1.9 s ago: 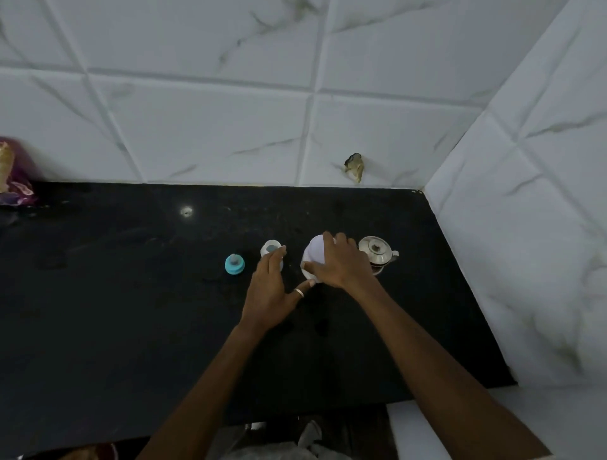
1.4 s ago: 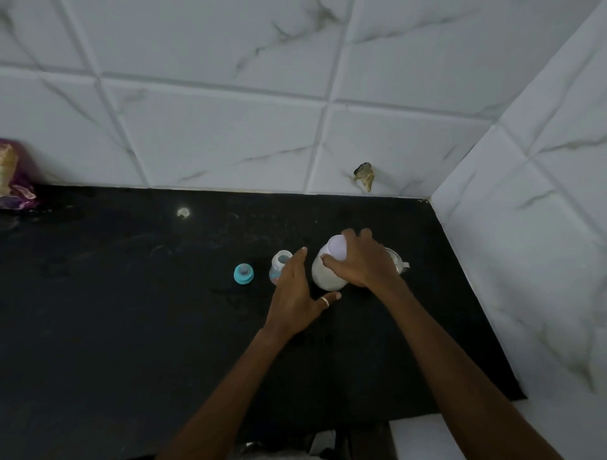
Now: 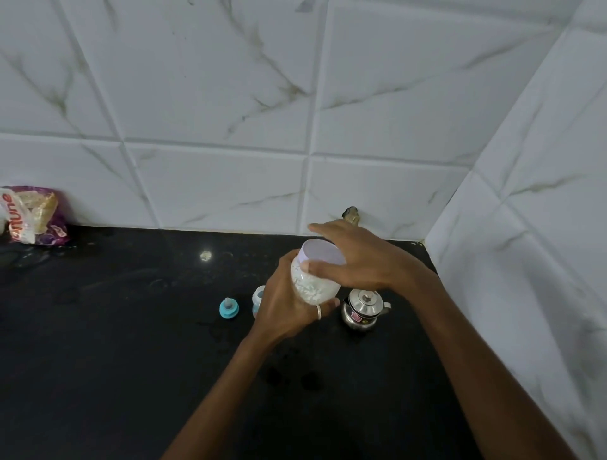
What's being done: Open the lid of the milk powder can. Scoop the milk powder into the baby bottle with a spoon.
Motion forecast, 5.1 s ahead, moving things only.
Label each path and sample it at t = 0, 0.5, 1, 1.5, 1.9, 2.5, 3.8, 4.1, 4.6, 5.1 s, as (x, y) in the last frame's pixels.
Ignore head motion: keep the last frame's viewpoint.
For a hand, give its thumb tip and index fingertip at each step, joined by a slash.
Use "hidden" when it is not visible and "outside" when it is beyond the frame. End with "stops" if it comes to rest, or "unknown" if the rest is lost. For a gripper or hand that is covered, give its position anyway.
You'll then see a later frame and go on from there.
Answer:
clear milk powder jar: (314, 283) (312, 283) (307, 284) (304, 284) (299, 283) (299, 283) (313, 356) (312, 356) (310, 355) (306, 357)
round lavender lid: (322, 255) (322, 255) (317, 256) (314, 256) (309, 258) (311, 250) (358, 365) (359, 368) hidden hidden
left hand: (342, 303)/(328, 259) (336, 304)/(308, 253) (336, 322)/(307, 268) (315, 297)/(299, 267) (317, 303)/(299, 253) (320, 292)/(308, 257) (339, 385)/(307, 332) (338, 385)/(305, 332) (335, 382)/(308, 330) (325, 384)/(301, 329)
right hand: (305, 264)/(308, 229) (305, 264)/(307, 231) (298, 263)/(309, 227) (299, 265)/(308, 227) (304, 275)/(302, 232) (297, 257)/(315, 218) (343, 375)/(359, 348) (344, 372)/(363, 344) (334, 337)/(331, 325) (324, 345)/(316, 332)

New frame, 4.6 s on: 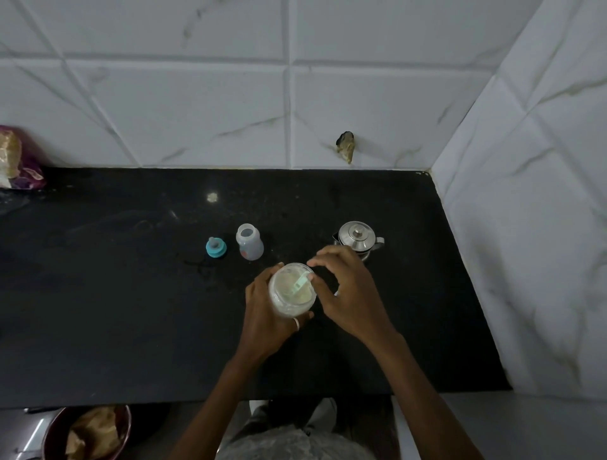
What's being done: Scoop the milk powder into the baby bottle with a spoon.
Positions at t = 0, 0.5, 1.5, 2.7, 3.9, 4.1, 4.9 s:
clear milk powder jar: (291, 292) (286, 294) (279, 283) (277, 282) (298, 237) (297, 240) (294, 247)
pale green measuring scoop: (300, 283) (294, 288) (286, 280) (296, 270) (327, 220) (327, 221) (325, 226)
left hand: (316, 317)/(288, 268) (307, 318)/(281, 267) (291, 306)/(261, 259) (292, 304)/(265, 262) (315, 259)/(296, 221) (314, 263)/(295, 226) (310, 274)/(276, 240)
right hand: (312, 275)/(309, 262) (303, 283)/(296, 269) (305, 291)/(295, 287) (317, 268)/(316, 262) (352, 224)/(353, 216) (351, 225)/(352, 217) (350, 229)/(351, 222)

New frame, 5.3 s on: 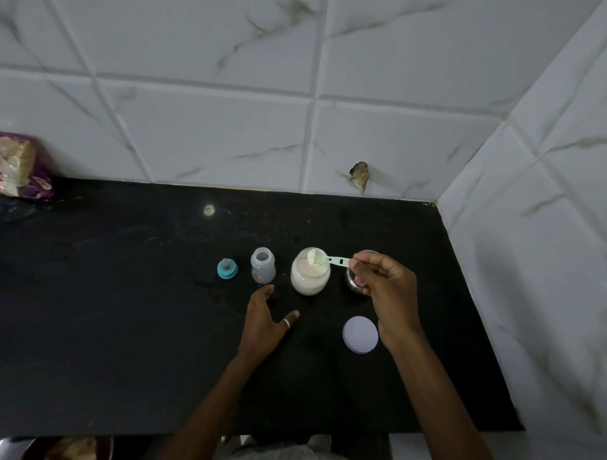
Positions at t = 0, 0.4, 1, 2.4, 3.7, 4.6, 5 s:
pale green measuring scoop: (328, 259) (317, 259) (314, 256) (306, 192) (285, 206) (313, 191) (334, 216)
translucent baby bottle: (263, 266) (263, 266) (263, 264) (275, 228) (271, 225) (278, 225) (280, 236)
left hand: (298, 315)/(271, 286) (276, 289)/(241, 261) (273, 277)/(263, 253) (302, 242)/(272, 204) (297, 233)/(266, 199) (304, 239)/(275, 205) (303, 248)/(278, 218)
right hand: (352, 264)/(353, 256) (340, 263)/(341, 256) (335, 260)/(337, 252) (345, 186)/(346, 181) (323, 217)/(311, 222) (352, 194)/(354, 188) (363, 226)/(364, 218)

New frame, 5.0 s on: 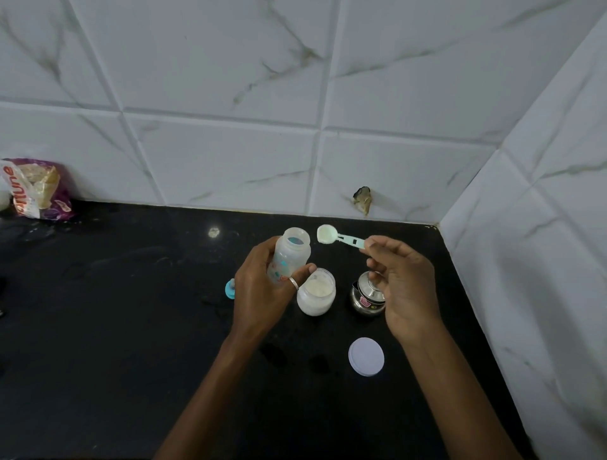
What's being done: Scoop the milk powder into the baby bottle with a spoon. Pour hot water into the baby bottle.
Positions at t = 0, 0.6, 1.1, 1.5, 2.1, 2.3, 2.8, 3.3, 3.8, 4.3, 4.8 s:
pale green measuring scoop: (340, 237) (329, 275) (317, 286) stops
translucent baby bottle: (289, 255) (279, 276) (271, 281) (275, 280) (292, 282) (298, 286) (311, 296) (321, 300) stops
small steel kettle: (369, 293) (369, 293) (369, 293) (369, 293) (369, 293) (369, 293) (369, 293) (376, 292) (376, 292) (377, 294) (385, 283)
left hand: (311, 267)/(287, 238) (300, 286)/(277, 261) (290, 293)/(272, 268) (294, 291)/(274, 265) (310, 295)/(290, 266) (316, 300)/(297, 270) (330, 310)/(309, 279) (342, 311)/(316, 281) stops
right hand: (367, 246)/(369, 239) (343, 264)/(340, 262) (324, 280)/(317, 280) (320, 277)/(318, 268) (368, 252)/(364, 247) (395, 255)/(391, 249) (396, 280)/(387, 286) (395, 277)/(396, 299) (393, 275)/(395, 295) (397, 276)/(394, 294) (410, 258)/(410, 279)

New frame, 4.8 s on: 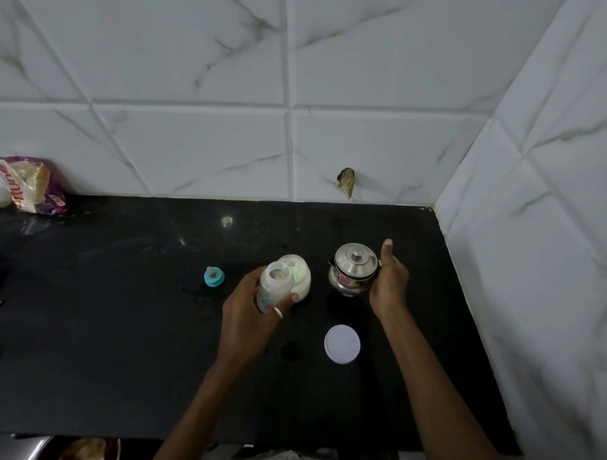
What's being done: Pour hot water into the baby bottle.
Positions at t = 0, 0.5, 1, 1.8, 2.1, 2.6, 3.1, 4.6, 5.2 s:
translucent baby bottle: (275, 286) (260, 248) (224, 205) (207, 211) (206, 210) (212, 211) (215, 210) (207, 213) (207, 216)
small steel kettle: (354, 269) (331, 218) (278, 166) (206, 172) (200, 172) (202, 166) (202, 163) (181, 167) (179, 165)
left hand: (294, 300)/(273, 267) (282, 260)/(259, 231) (248, 217)/(220, 183) (229, 222)/(203, 189) (229, 222)/(202, 189) (233, 220)/(206, 189) (235, 220)/(210, 189) (227, 223)/(200, 190) (227, 225)/(200, 192)
right hand: (384, 243)/(382, 264) (363, 171)/(348, 184) (309, 102)/(317, 129) (246, 103)/(285, 129) (238, 102)/(279, 128) (230, 98)/(277, 119) (225, 98)/(268, 113) (203, 98)/(247, 111) (201, 97)/(242, 108)

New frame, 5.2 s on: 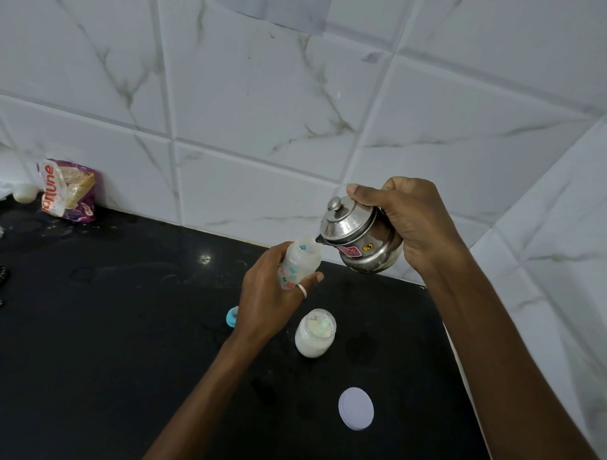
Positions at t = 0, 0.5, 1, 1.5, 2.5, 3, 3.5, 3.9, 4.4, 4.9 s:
right hand: (351, 185)/(385, 201) (350, 184)/(384, 200) (349, 182)/(383, 199) (348, 183)/(383, 198) (342, 184)/(378, 198) stops

